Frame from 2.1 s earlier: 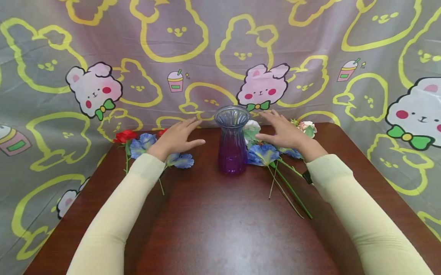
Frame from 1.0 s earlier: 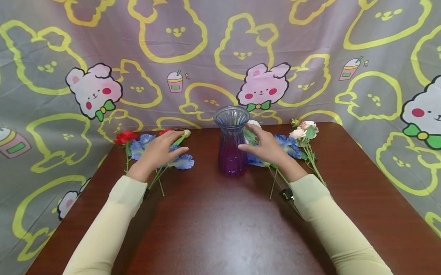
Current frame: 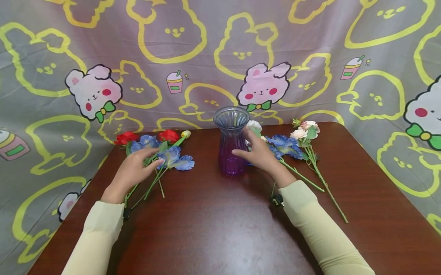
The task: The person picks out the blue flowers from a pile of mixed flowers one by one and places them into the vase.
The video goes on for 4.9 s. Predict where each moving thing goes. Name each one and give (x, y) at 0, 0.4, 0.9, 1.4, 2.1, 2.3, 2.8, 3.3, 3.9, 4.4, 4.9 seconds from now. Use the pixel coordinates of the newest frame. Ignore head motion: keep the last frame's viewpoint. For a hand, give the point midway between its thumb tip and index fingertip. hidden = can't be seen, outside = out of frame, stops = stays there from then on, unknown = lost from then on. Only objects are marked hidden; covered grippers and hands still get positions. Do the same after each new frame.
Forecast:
left hand: (160, 157) (153, 161) (153, 172) (153, 182) (151, 185) (147, 183) (143, 187) (142, 188) (147, 190) stops

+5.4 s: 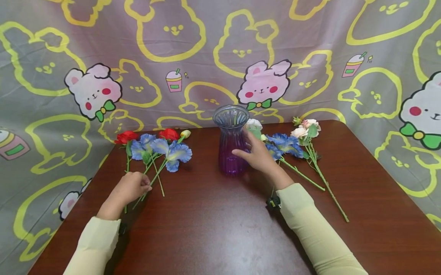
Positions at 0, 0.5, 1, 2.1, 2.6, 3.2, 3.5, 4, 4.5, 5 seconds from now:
blue iris flower: (170, 154) (170, 151) (174, 145) (180, 117) (182, 103) (189, 93) (195, 90) (212, 89) (225, 92) (227, 94)
left hand: (149, 189) (150, 187) (158, 183) (177, 159) (184, 150) (194, 143) (201, 141) (215, 142) (229, 146) (231, 147)

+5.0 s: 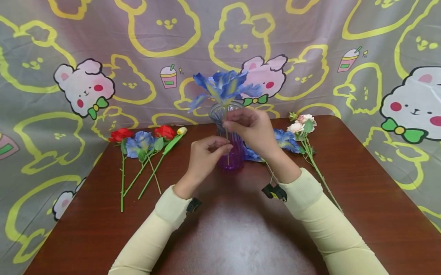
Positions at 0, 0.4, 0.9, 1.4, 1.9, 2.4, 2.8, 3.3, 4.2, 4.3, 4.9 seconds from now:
blue iris flower: (224, 91) (226, 93) (227, 92) (230, 81) (227, 66) (226, 47) (220, 35) (205, 47) (203, 80) (202, 82) (202, 90)
left hand: (229, 145) (231, 146) (230, 147) (221, 140) (223, 136) (226, 138) stops
right hand: (226, 121) (226, 122) (228, 120) (233, 110) (234, 96) (236, 77) (228, 68) (215, 75) (214, 101) (213, 103) (213, 109)

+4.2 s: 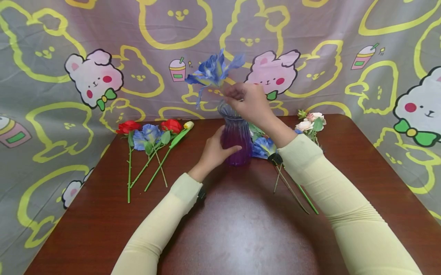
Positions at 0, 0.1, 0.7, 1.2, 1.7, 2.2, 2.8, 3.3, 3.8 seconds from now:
blue iris flower: (214, 74) (214, 76) (213, 84) (211, 91) (210, 96) (212, 100) (215, 101) stops
right hand: (225, 96) (224, 98) (224, 104) (224, 109) (225, 112) (226, 112) (226, 108) (231, 105) (243, 95)

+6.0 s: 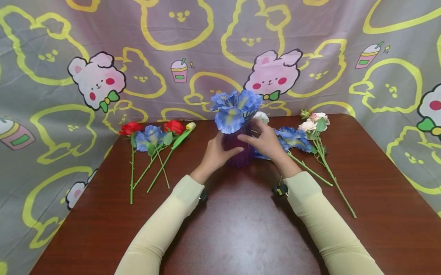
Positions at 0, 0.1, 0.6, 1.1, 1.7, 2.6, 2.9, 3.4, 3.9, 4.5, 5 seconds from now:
left hand: (237, 137) (237, 137) (237, 137) (237, 137) (229, 138) (174, 154) (165, 162) (163, 168) (161, 169) (169, 170) (180, 171)

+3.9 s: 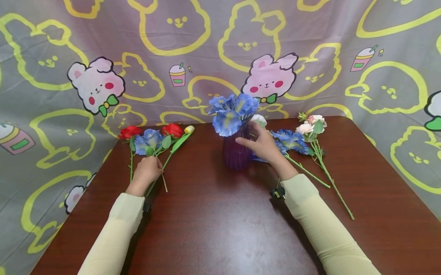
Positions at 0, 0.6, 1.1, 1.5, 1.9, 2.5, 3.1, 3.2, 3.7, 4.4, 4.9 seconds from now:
yellow tulip with green stem: (176, 146) (180, 147) (184, 147) stops
left hand: (159, 172) (168, 173) (178, 174) (181, 175) (182, 174) (169, 167) (163, 174) (163, 175) stops

